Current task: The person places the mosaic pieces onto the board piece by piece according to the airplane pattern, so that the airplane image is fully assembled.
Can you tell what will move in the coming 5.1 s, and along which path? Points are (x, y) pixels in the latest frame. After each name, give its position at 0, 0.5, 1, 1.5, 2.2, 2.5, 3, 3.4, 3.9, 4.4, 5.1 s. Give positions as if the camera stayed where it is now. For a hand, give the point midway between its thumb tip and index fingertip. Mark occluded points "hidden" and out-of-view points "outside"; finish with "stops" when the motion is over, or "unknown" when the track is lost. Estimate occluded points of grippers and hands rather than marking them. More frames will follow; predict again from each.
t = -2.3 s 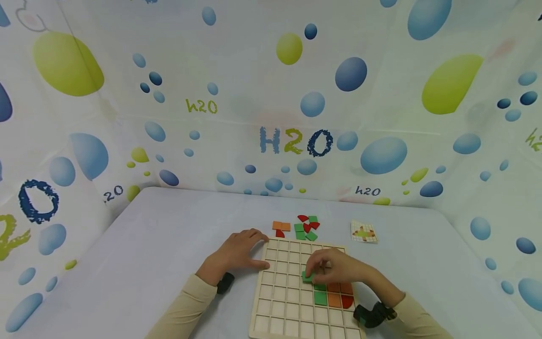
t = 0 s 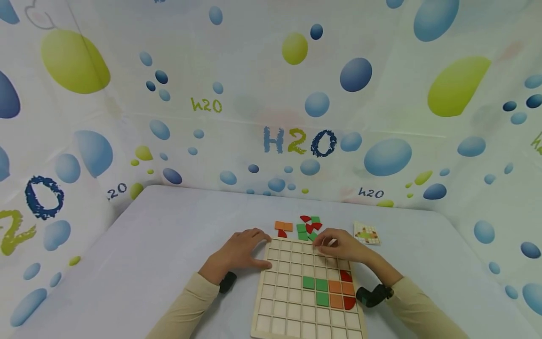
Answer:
green square tile: (313, 236) (313, 236) (313, 238) (314, 239) (317, 238) (318, 238) (315, 244) (315, 250) (311, 258) (307, 271) (307, 293)
right hand: (309, 246) (308, 240) (305, 240) (309, 238) (310, 236) (312, 234) (309, 239) (308, 246) (305, 253) (300, 265) (299, 288)

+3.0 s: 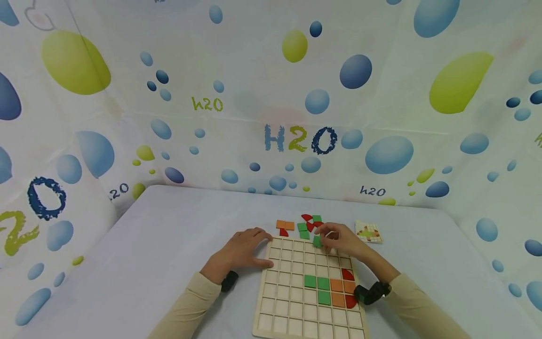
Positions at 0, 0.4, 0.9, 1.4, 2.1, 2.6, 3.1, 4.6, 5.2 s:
green square tile: (318, 241) (317, 247) (314, 255) (310, 268) (311, 290) (310, 295) stops
right hand: (312, 237) (311, 243) (308, 251) (303, 263) (302, 285) (302, 290) (302, 291) (291, 261) (287, 244)

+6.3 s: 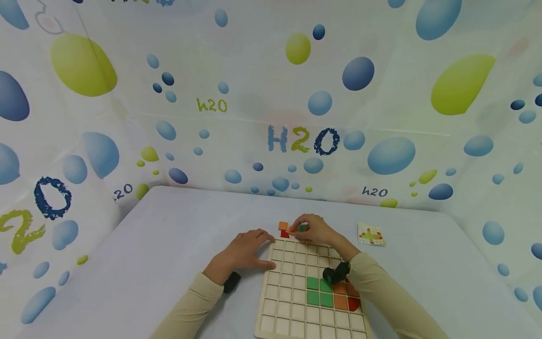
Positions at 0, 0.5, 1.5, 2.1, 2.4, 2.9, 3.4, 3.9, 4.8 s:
orange square tile: (292, 230) (293, 230) (302, 239) (306, 250) (308, 254) (312, 261) (312, 270) stops
right hand: (286, 233) (286, 234) (295, 239) (298, 249) (300, 254) (303, 262) (303, 269) (301, 264) (288, 243)

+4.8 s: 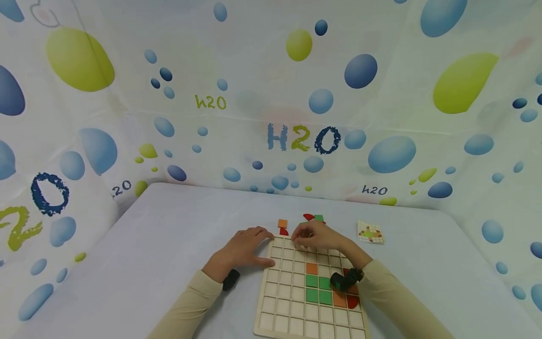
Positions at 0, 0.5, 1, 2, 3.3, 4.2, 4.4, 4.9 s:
orange square tile: (283, 223) (283, 223) (281, 226) (288, 234) (299, 235) (309, 253) (311, 258) (316, 268)
right hand: (287, 241) (285, 228) (277, 228) (281, 235) (292, 234) (302, 253) (303, 257) (310, 268)

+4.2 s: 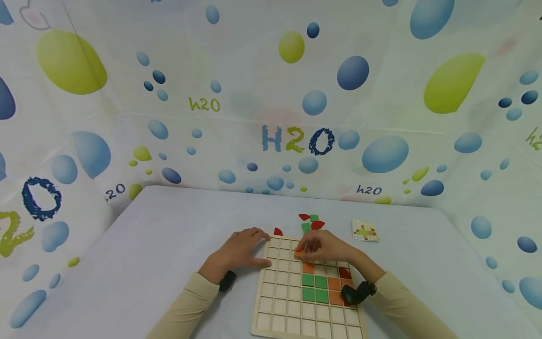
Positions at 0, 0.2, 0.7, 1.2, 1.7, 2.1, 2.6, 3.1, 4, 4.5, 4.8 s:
orange square tile: (300, 254) (302, 259) (306, 270) (308, 279) (311, 293) (308, 303) (309, 312) (312, 315) (311, 313) (310, 309) (310, 309)
right hand: (293, 255) (294, 258) (300, 270) (303, 280) (306, 294) (302, 305) (303, 315) (305, 317) (302, 314) (304, 299) (307, 289)

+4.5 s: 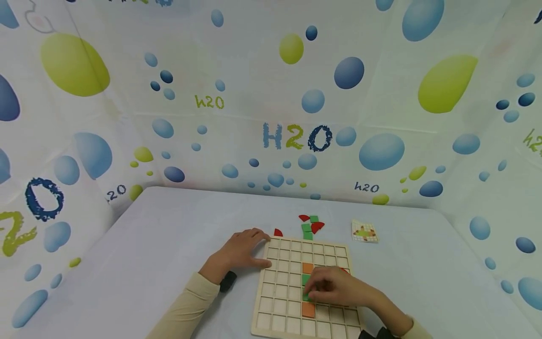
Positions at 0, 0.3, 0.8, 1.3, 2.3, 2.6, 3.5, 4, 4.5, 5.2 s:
red quarter-circle tile: (319, 225) (319, 225) (319, 225) (319, 225) (316, 221) (316, 221) (324, 225) (322, 227) (319, 230) (312, 241)
right hand: (301, 295) (304, 285) (309, 268) (312, 249) (313, 229) (312, 229) (315, 229) (315, 229) (312, 232) (304, 242)

